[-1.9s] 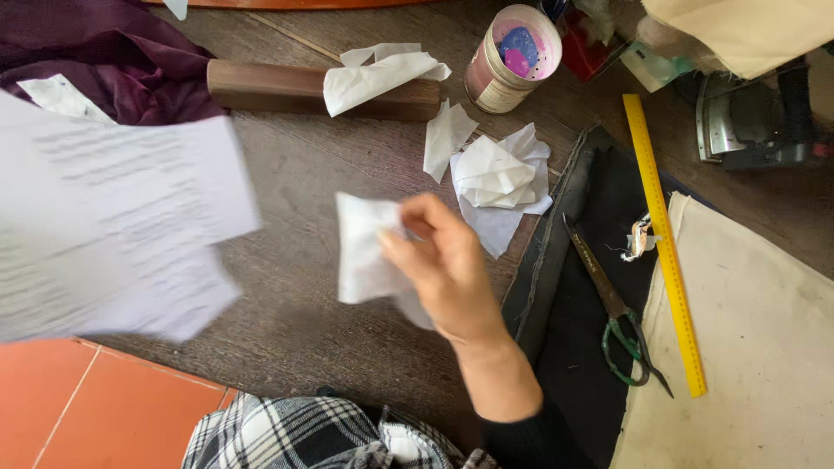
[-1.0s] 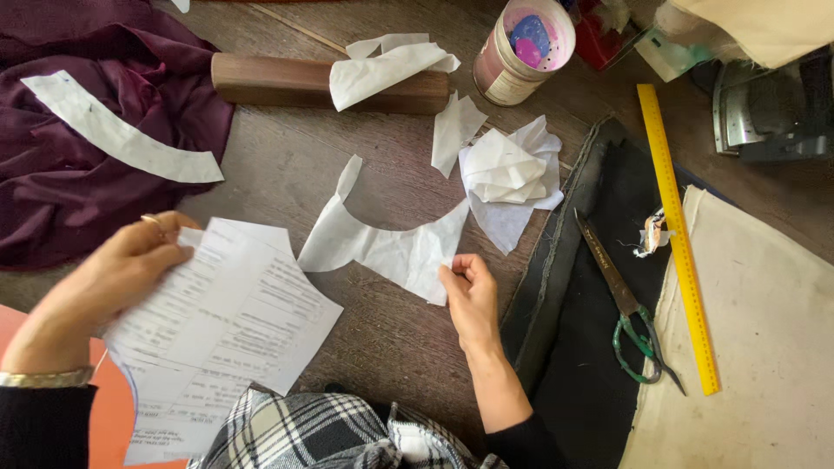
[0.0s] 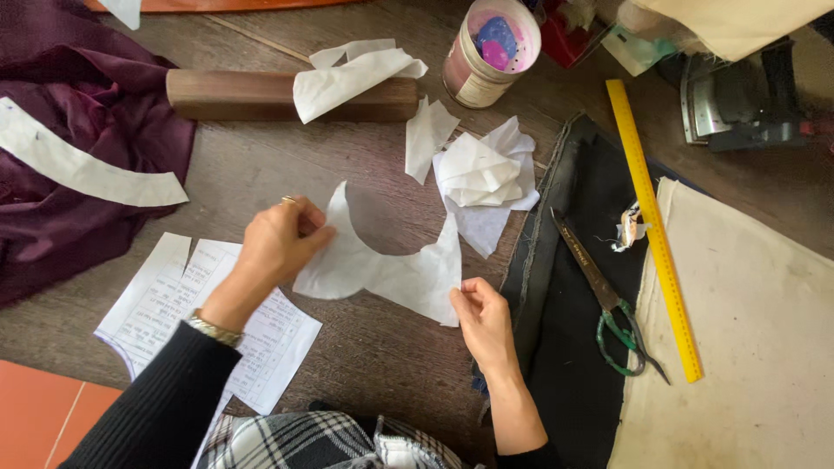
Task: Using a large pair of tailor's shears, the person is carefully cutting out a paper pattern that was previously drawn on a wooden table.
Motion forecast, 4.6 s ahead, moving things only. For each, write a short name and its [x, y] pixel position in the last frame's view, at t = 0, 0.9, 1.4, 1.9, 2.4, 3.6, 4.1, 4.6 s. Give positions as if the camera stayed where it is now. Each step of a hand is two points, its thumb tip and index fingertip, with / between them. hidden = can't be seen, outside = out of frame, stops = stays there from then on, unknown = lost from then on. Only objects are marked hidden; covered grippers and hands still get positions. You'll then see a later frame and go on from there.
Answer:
white neckline-shaped fabric piece: [387, 271] [366, 259] [356, 257] stops
left hand: [329, 237]/[316, 229] [289, 238]/[282, 204] [291, 239]/[280, 206] [263, 240]/[299, 184] [283, 205]/[301, 187] [311, 271]/[311, 218] [309, 272]/[304, 219] [294, 275]/[296, 220]
right hand: [454, 297]/[453, 296] [443, 279]/[445, 261] [401, 280]/[392, 261] [389, 286]/[380, 280] [389, 289]/[379, 284] [424, 275]/[418, 268] [438, 270]/[432, 262] [422, 285]/[416, 279]

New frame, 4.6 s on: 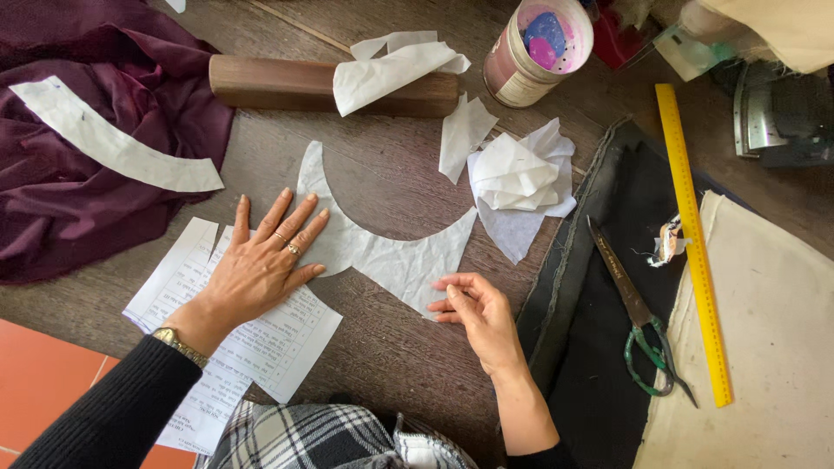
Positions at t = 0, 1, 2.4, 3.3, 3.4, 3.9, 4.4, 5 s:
printed paper pattern: [248, 341] [248, 341] [248, 341] [248, 341] [248, 341] [167, 371] [268, 325] [269, 316]
left hand: [323, 268]/[328, 213] [338, 268]/[323, 206] [330, 266]/[324, 211] [196, 300]/[132, 269] [188, 309]/[133, 279] [120, 337]/[111, 329] [222, 272]/[209, 277] [220, 273]/[210, 276]
right hand: [451, 288]/[445, 280] [417, 283]/[451, 243] [436, 297]/[467, 254] [344, 365]/[333, 334] [333, 375]/[318, 345] [340, 381]/[323, 354] [385, 338]/[373, 325] [374, 341]/[362, 320]

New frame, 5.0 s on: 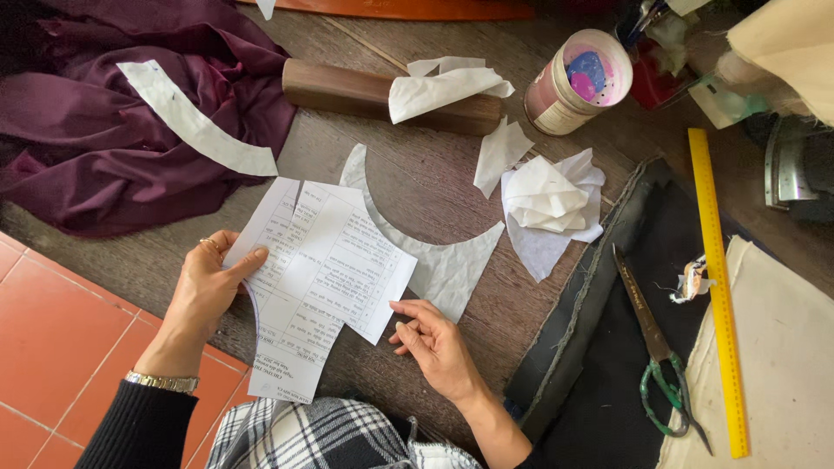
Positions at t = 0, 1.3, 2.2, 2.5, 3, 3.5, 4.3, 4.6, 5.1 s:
printed paper pattern: [317, 280] [332, 264] [327, 266] [325, 269] [325, 273] [313, 268] [238, 273] [227, 279] [404, 234]
left hand: [263, 249]/[253, 251] [270, 247]/[261, 249] [271, 248]/[257, 251] [270, 251]/[258, 254] [270, 254]/[259, 259] [254, 256]/[244, 256] [177, 245]/[167, 245] [169, 246]/[160, 243] [309, 218]/[299, 210]
right hand: [397, 330]/[387, 310] [409, 318]/[397, 301] [409, 319]/[397, 301] [409, 320]/[397, 302] [410, 323]/[398, 305] [401, 321]/[389, 300] [463, 305]/[460, 282] [473, 306]/[468, 287] [461, 320]/[437, 285]

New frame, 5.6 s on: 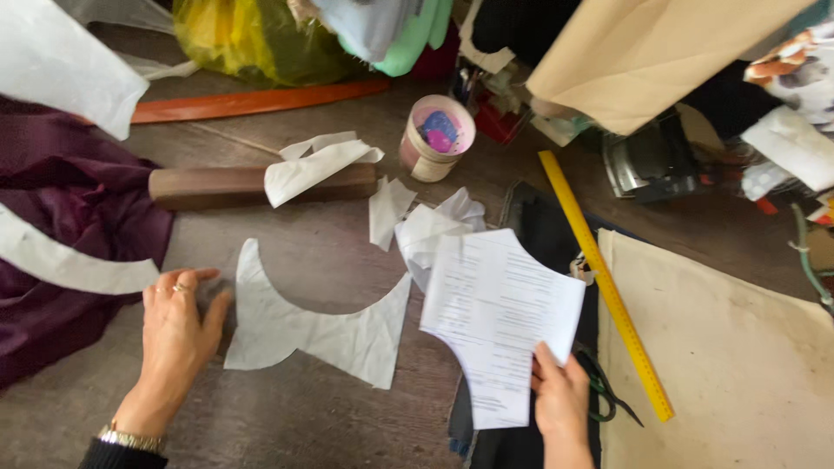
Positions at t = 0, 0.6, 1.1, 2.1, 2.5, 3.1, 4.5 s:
printed paper pattern: [498, 313] [528, 338] stops
pointed white fabric scrap: [425, 234] [425, 234] [425, 234] [497, 216] [463, 275] [429, 329] [461, 301]
left hand: [227, 299]/[216, 274] [238, 298]/[228, 292] [234, 286]/[231, 271] [369, 319]/[369, 300] [441, 277]/[445, 261] [404, 337]/[408, 347] [387, 436]/[373, 443]
right hand: [539, 344]/[536, 338] [563, 368]/[559, 358] [593, 347]/[601, 339] [522, 194]/[517, 211] [488, 253]/[482, 269] [478, 286]/[455, 307] [470, 252]/[467, 254]

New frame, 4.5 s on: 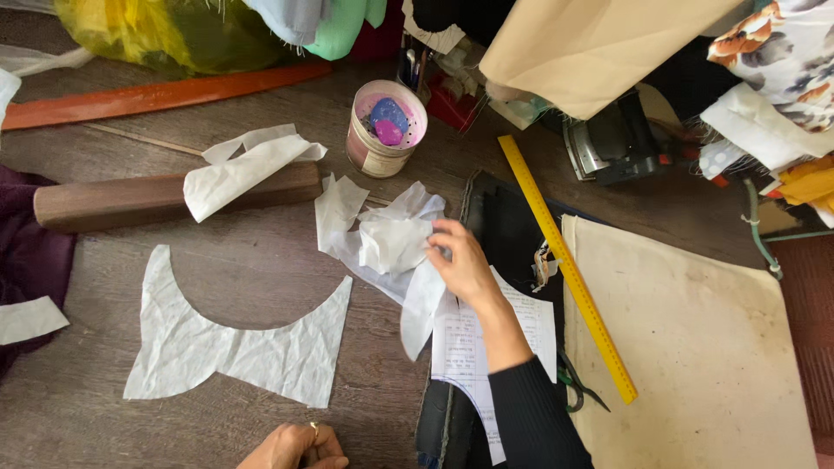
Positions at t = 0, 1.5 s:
right hand: [426, 252]/[423, 255] [497, 200]/[497, 190]

